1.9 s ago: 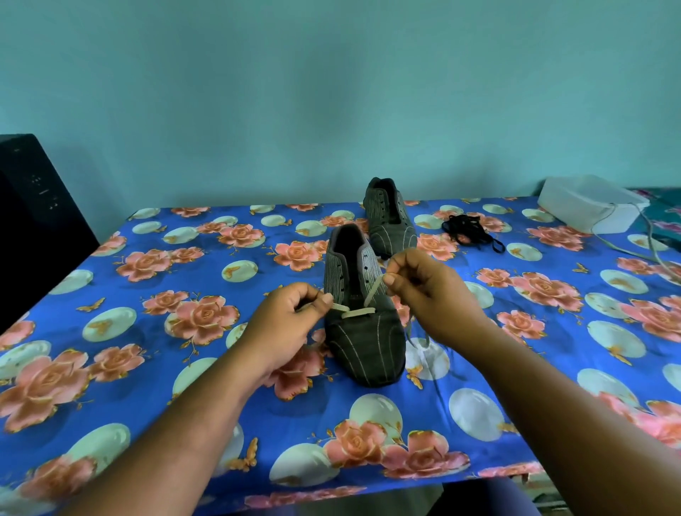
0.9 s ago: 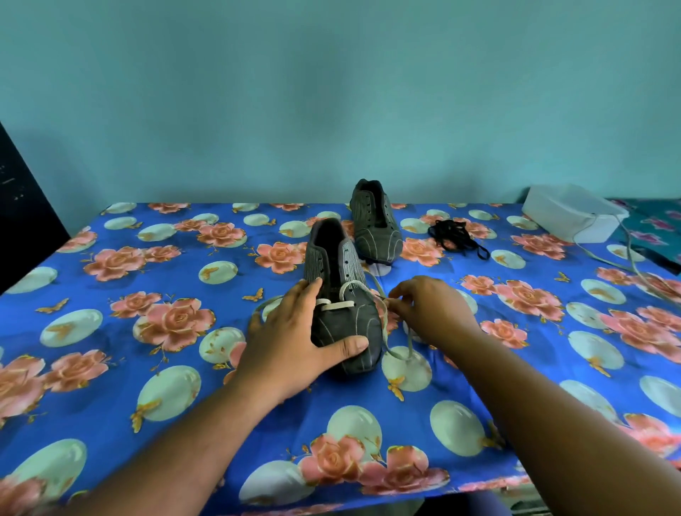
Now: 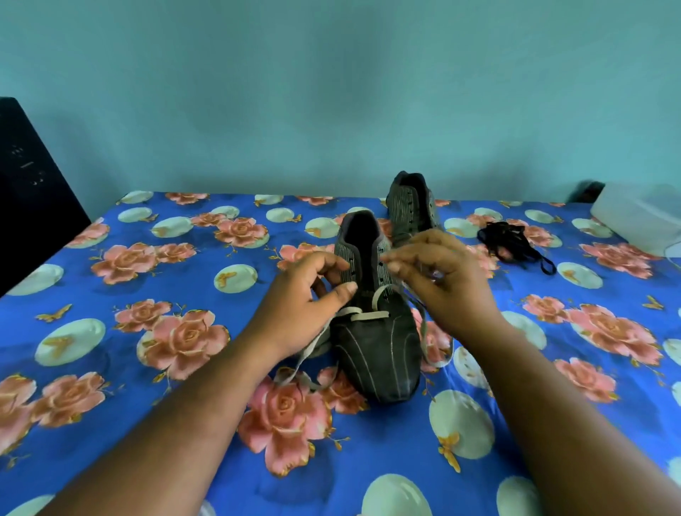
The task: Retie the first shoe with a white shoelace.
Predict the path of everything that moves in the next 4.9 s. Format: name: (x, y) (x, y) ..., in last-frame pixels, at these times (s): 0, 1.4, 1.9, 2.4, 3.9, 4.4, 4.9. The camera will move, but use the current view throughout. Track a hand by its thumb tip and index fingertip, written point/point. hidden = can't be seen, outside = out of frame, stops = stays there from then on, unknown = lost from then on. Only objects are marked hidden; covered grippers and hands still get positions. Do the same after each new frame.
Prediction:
white shoelace: (369, 314) (359, 320) (358, 317) (360, 319) (348, 307) stops
left hand: (351, 287)/(348, 271) (347, 302)/(344, 270) (340, 305)/(348, 286) (342, 308)/(350, 292) (268, 259)/(265, 257) (308, 279)/(309, 283) (330, 292)/(328, 288)
right hand: (392, 264)/(384, 255) (366, 310)/(365, 316) (363, 305)/(367, 315) (365, 308)/(363, 315) (382, 292)/(371, 249) (373, 292)/(365, 250) (375, 290)/(367, 249)

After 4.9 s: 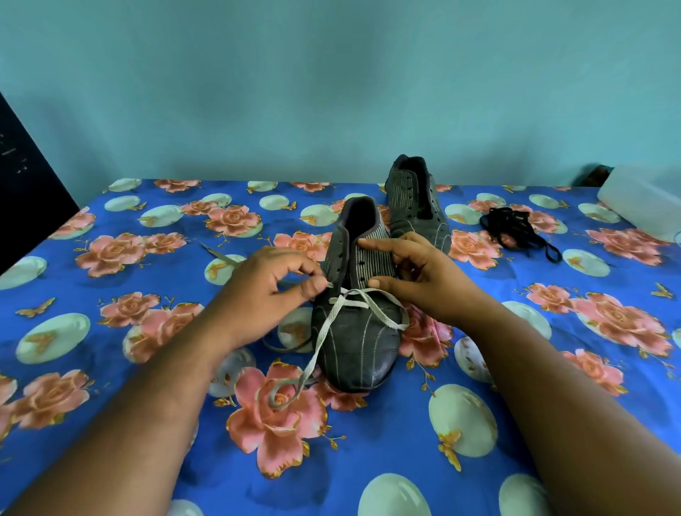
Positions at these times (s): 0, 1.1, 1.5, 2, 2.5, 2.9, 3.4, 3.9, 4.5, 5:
left hand: (324, 284)/(322, 280) (323, 285)/(318, 286) (278, 258)/(273, 268) (331, 286)/(321, 276) (309, 275)/(313, 284) (316, 268)/(316, 286) (328, 275)/(323, 299) (331, 284)/(320, 293) (327, 282)/(328, 289) (322, 282)/(326, 291)
right hand: (372, 282)/(364, 238) (367, 286)/(360, 238) (364, 288)/(359, 240) (365, 287)/(360, 236) (363, 285)/(352, 254) (345, 291)/(341, 294) (340, 292)/(344, 295) (335, 290)/(333, 286) (335, 279)/(338, 287) (338, 281)/(343, 291)

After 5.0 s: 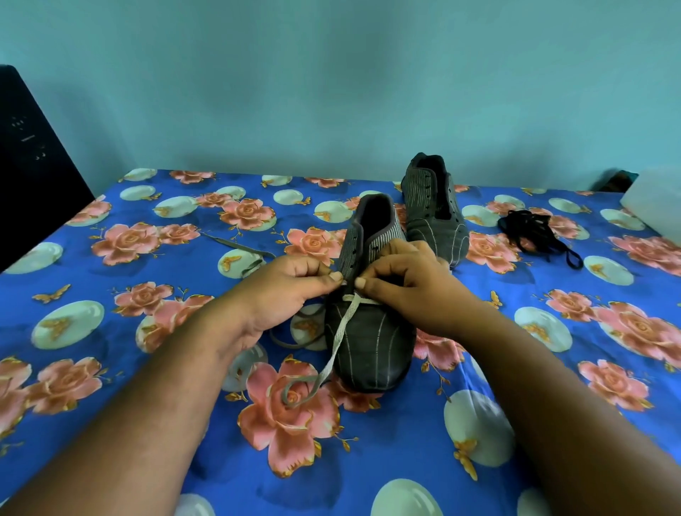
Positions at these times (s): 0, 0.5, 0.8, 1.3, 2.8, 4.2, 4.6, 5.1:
white shoelace: (354, 299) (353, 297) (353, 296) (355, 297) (399, 257) (374, 297) (374, 256) (386, 272)
left hand: (338, 279)/(341, 288) (314, 279)/(308, 290) (287, 269)/(289, 273) (287, 257)/(302, 243) (360, 267)/(358, 278) (380, 266)/(383, 267) (330, 246)/(329, 248) (390, 270)/(387, 272)
right hand: (355, 279)/(359, 289) (373, 273)/(368, 273) (374, 274)/(365, 273) (376, 280)/(369, 278) (447, 229)/(479, 254) (387, 257)/(385, 275) (418, 249)/(413, 269) (394, 262)/(395, 284)

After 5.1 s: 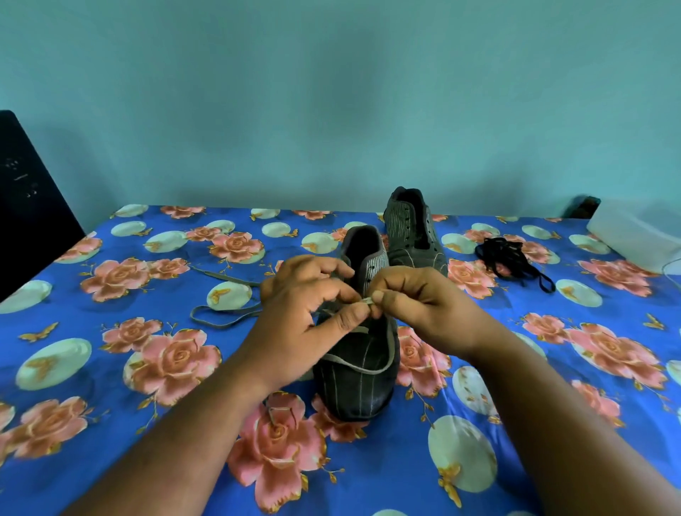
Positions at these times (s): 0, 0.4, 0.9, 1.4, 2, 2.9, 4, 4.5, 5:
white shoelace: (366, 304) (354, 302) (363, 282) (346, 272) (358, 290) (353, 325) (359, 324) stops
left hand: (368, 303)/(367, 304) (339, 284)/(340, 289) (324, 276)/(318, 240) (301, 263)/(305, 270) (349, 289)/(348, 297) (354, 298)/(355, 294) (350, 310)/(346, 308) (352, 318)/(350, 316) (348, 319)/(343, 316)
right hand: (373, 293)/(375, 315) (369, 313)/(373, 323) (392, 278)/(393, 303) (390, 269)/(390, 292) (371, 286)/(370, 303) (359, 300)/(356, 303) (376, 298)/(367, 292) (378, 296)/(369, 292) (367, 294)/(361, 288)

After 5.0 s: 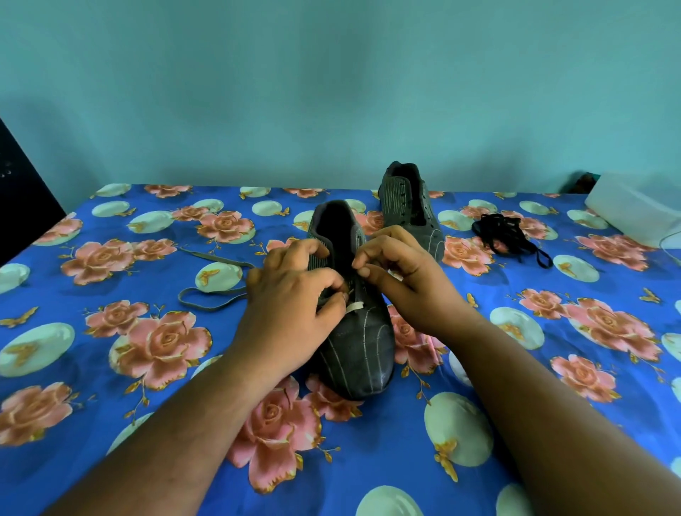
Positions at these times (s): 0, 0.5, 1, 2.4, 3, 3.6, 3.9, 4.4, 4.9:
white shoelace: (354, 304) (359, 304) (373, 279) (336, 305) (341, 299) (353, 300) (348, 301) (352, 303) (360, 302)
left hand: (343, 297)/(338, 294) (345, 293)/(344, 288) (353, 296)/(347, 261) (353, 333)/(324, 244) (350, 331)/(320, 247) (353, 329)/(311, 265) (338, 305)/(304, 304) (325, 305)/(306, 319) (350, 301)/(349, 285)
right hand: (362, 271)/(356, 265) (374, 295)/(370, 279) (409, 247)/(405, 248) (363, 285)/(371, 283) (380, 266)/(383, 255) (422, 252)/(429, 250) (373, 276)/(370, 264) (402, 260)/(408, 269) (381, 281)/(381, 268)

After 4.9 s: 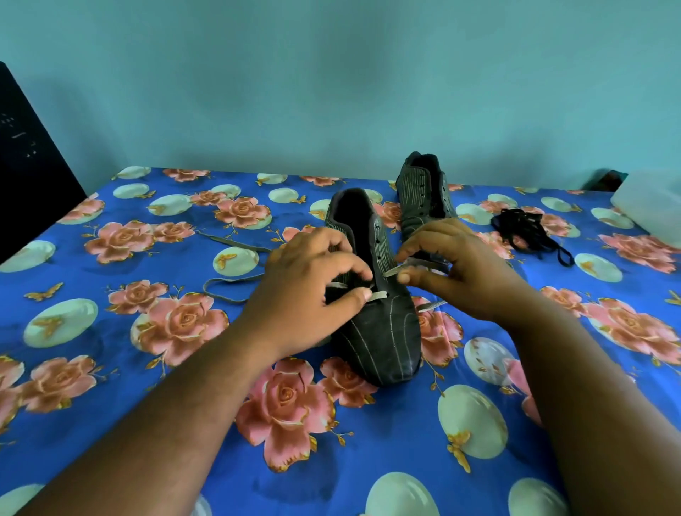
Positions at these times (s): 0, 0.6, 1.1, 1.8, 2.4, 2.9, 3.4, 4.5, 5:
dark grey shoe: (371, 288) (373, 287) (372, 288) (370, 291) (363, 287) (363, 287) (363, 287) (356, 281) (361, 281)
white shoelace: (378, 291) (376, 292) (375, 292) (372, 294) (364, 293) (361, 290) (358, 285) (385, 269) (389, 267)
left hand: (368, 290)/(367, 274) (376, 268)/(375, 285) (381, 281)/(367, 284) (364, 287)/(357, 293) (347, 277)/(330, 288) (329, 275)/(330, 288) (322, 273)/(314, 283) (337, 258)/(332, 247) (342, 267)/(338, 253)
right hand: (400, 271)/(400, 258) (393, 274)/(393, 267) (392, 274)/(397, 269) (389, 279)/(392, 273) (397, 265)/(396, 272) (403, 259)/(401, 269) (413, 257)/(415, 267) (505, 253)/(516, 275) (478, 292)/(487, 292)

